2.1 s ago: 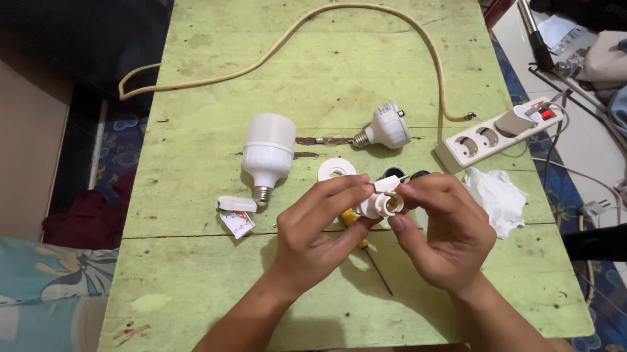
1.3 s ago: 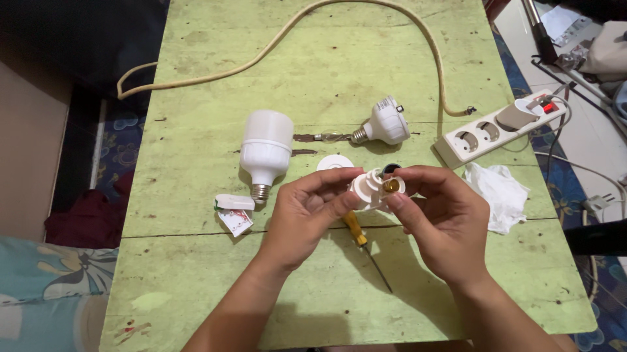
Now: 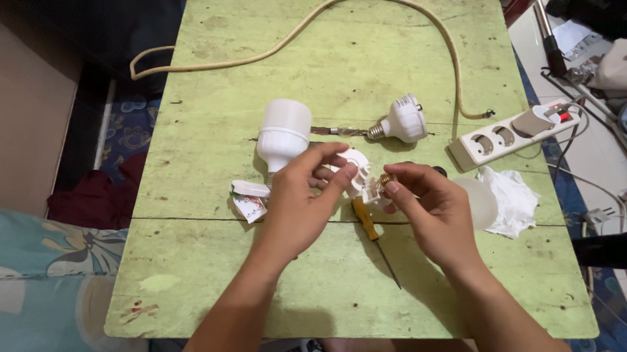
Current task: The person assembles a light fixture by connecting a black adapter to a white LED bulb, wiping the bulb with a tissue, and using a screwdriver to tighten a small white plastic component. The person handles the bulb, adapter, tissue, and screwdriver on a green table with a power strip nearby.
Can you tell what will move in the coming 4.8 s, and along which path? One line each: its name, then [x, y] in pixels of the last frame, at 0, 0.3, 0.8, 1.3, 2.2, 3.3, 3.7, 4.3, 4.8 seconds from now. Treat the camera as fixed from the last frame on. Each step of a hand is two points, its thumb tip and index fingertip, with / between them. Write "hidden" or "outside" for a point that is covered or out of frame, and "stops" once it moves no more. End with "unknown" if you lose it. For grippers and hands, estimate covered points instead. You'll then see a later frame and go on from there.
white plastic plug adapter with brass socket: [368, 184] [367, 176] [346, 185] [351, 188] [347, 189] [364, 189] [364, 189] [364, 189] hidden
open LED bulb with exposed circuit board: [403, 120] [403, 120] [403, 120] [403, 120] [403, 120] [403, 120] [403, 120] [416, 124] [457, 153]
left hand: [352, 170]/[347, 149] [340, 193]/[329, 189] [338, 197]/[324, 172] [336, 207]/[325, 178] [369, 187]/[345, 178] [421, 274]/[417, 268] [437, 199]/[432, 163] [433, 145]/[418, 87] [474, 184]/[462, 100]
right hand: [392, 187]/[387, 171] [384, 183]/[386, 164] [361, 188]/[357, 172] [355, 199]/[356, 160] [392, 275]/[392, 266] [457, 244]/[524, 198] [454, 229]/[508, 183] [448, 236]/[509, 189] [448, 237]/[513, 189]

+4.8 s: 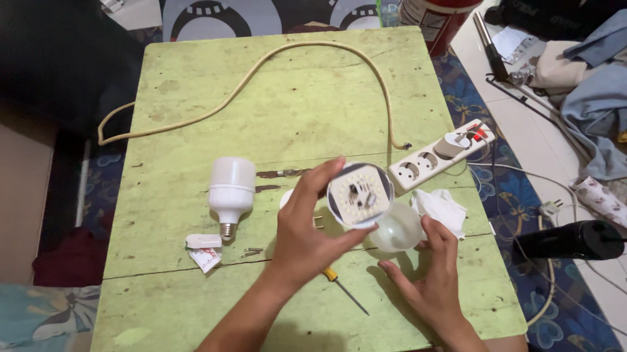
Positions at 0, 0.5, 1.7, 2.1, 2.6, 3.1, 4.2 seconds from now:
open LED bulb with exposed circuit board: [360, 197] [320, 210] [306, 197] [307, 194] [318, 193] [320, 199] [345, 261]
white tissue: [442, 209] [442, 209] [442, 209] [442, 209] [442, 209] [442, 209] [362, 234]
left hand: [373, 226]/[342, 159] [272, 217]/[320, 190] [260, 193]/[324, 197] [259, 191]/[326, 195] [316, 221]/[296, 170] [333, 230]/[298, 174] [375, 273]/[355, 219]
right hand: [383, 264]/[427, 217] [382, 262]/[422, 217] [382, 261]/[417, 218] [426, 255]/[438, 222] [388, 263]/[426, 220] [437, 238]/[453, 213] [365, 272]/[360, 250]

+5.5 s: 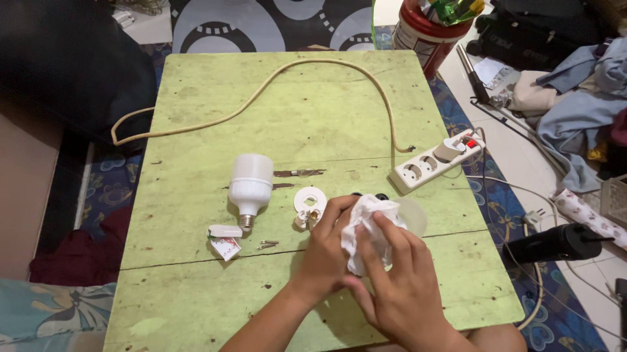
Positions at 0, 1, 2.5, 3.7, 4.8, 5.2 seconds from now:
open LED bulb with exposed circuit board: [353, 249] [370, 236] [361, 218] [337, 212] [314, 199] [320, 191]
white tissue: [370, 227] [386, 205] [376, 184] [359, 209] [440, 177] [447, 251]
left hand: [373, 241]/[366, 202] [383, 269]/[369, 205] [367, 235]/[353, 185] [334, 223]/[328, 176] [286, 192]/[310, 164] [301, 192]/[303, 155]
right hand: [347, 277]/[361, 231] [382, 243]/[384, 212] [383, 204]/[373, 191] [356, 225]/[361, 202] [447, 174]/[454, 171] [436, 190]/[442, 185]

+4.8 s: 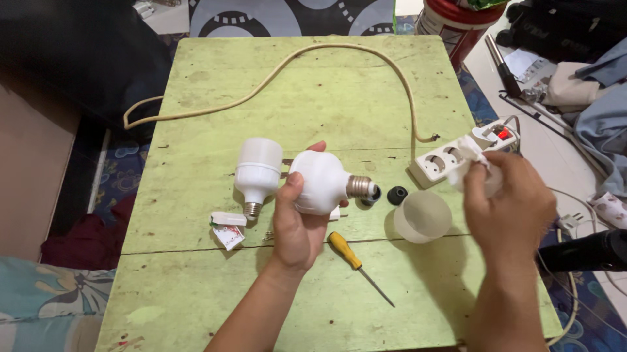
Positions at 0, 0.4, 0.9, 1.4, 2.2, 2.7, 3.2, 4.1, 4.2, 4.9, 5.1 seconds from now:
open LED bulb with exposed circuit board: [324, 183] [330, 174] [340, 172] [340, 171] [367, 150] [367, 145] [371, 133] stops
white tissue: [471, 162] [479, 224] stops
black socket cap: [397, 196] [397, 196] [397, 196] [397, 196] [402, 179] [405, 168] [454, 160] [454, 142] [448, 142] [409, 179] [391, 189]
black cylindrical socket body: [371, 195] [371, 195] [371, 195] [371, 195] [371, 195] [371, 195] [371, 195] [371, 195] [371, 195] [370, 181] [366, 187]
translucent bulb diffuser cup: [422, 216] [422, 216] [428, 211] [441, 221] stops
left hand: [294, 174]/[322, 146] [311, 174]/[315, 136] [346, 188]/[317, 133] [363, 189]/[320, 132] [378, 167]/[352, 131] [378, 172]/[355, 120] [375, 171]/[354, 122] [388, 188]/[374, 155] [395, 209]/[380, 178] [375, 198]/[368, 165] [367, 203]/[363, 169]
right hand: [475, 164]/[483, 161] [461, 183]/[467, 178] [403, 226]/[420, 179] [421, 184]/[430, 161] [395, 202]/[406, 195] [403, 177]/[406, 162] [442, 167]/[453, 147] [441, 151]/[451, 130] [436, 152]/[446, 128] [403, 195]/[414, 161] [385, 204]/[395, 170]

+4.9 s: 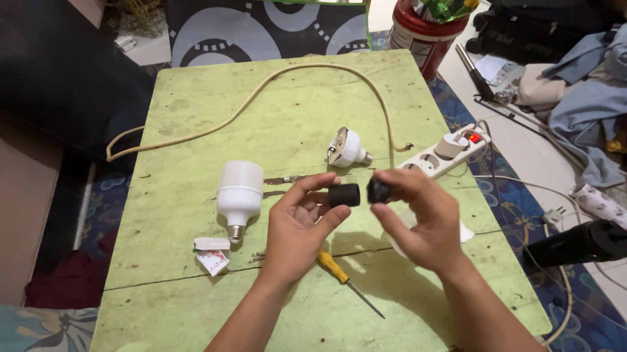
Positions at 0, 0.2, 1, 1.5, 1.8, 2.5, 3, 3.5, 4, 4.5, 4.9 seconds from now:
black socket cap: [377, 191] [361, 202] [362, 203] [358, 206] [356, 208] [352, 212] [348, 214] [350, 213] [352, 213] [355, 213] [358, 213]
black cylindrical socket body: [344, 195] [340, 201] [340, 202] [338, 204] [336, 202] [338, 217] [329, 203] [333, 203] [334, 203] [338, 207] [340, 207]
left hand: [349, 212]/[341, 180] [342, 217]/[336, 184] [343, 218]/[337, 182] [340, 220]/[336, 183] [339, 215]/[337, 184] [350, 230]/[335, 199] [324, 211]/[331, 185] [331, 209]/[334, 186] [333, 211]/[334, 184] [336, 214]/[335, 188] [339, 218]/[337, 191]
right hand: [375, 206]/[381, 173] [359, 217]/[365, 184] [360, 223]/[364, 187] [360, 228]/[368, 190] [357, 226]/[372, 190] [367, 208]/[355, 199] [344, 238]/[363, 198] [342, 234]/[360, 197] [347, 231]/[359, 196] stops

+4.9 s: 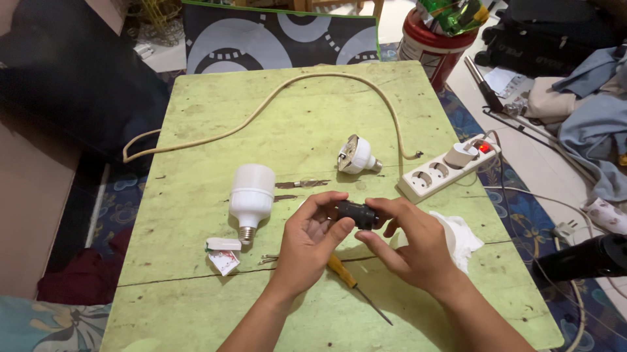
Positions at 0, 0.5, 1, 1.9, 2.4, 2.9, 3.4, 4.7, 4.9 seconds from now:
black socket cap: [367, 217] [373, 215] [354, 195] [345, 196] [325, 248] hidden hidden [323, 225] [323, 225]
black cylindrical socket body: [349, 211] [351, 211] [335, 199] [326, 201] [310, 231] [316, 240] hidden [313, 224] [314, 224]
long cream electrical cable: [273, 93] [273, 93] [273, 93] [279, 110] [266, 118] [261, 122] [262, 124] [262, 130] [263, 131]
left hand: [349, 222]/[346, 196] [355, 226]/[349, 196] [343, 214]/[328, 187] [334, 214]/[324, 182] [329, 215]/[345, 214] [349, 231]/[345, 214] [334, 229]/[337, 215] [304, 208]/[316, 213] [306, 205]/[318, 211]
right hand: [361, 233]/[371, 201] [361, 231]/[375, 201] [421, 164]/[426, 136] [466, 134]/[465, 122] [378, 218]/[382, 197] [366, 236]/[369, 225] [364, 239]/[364, 231] [349, 245]/[349, 232] [350, 243]/[349, 231]

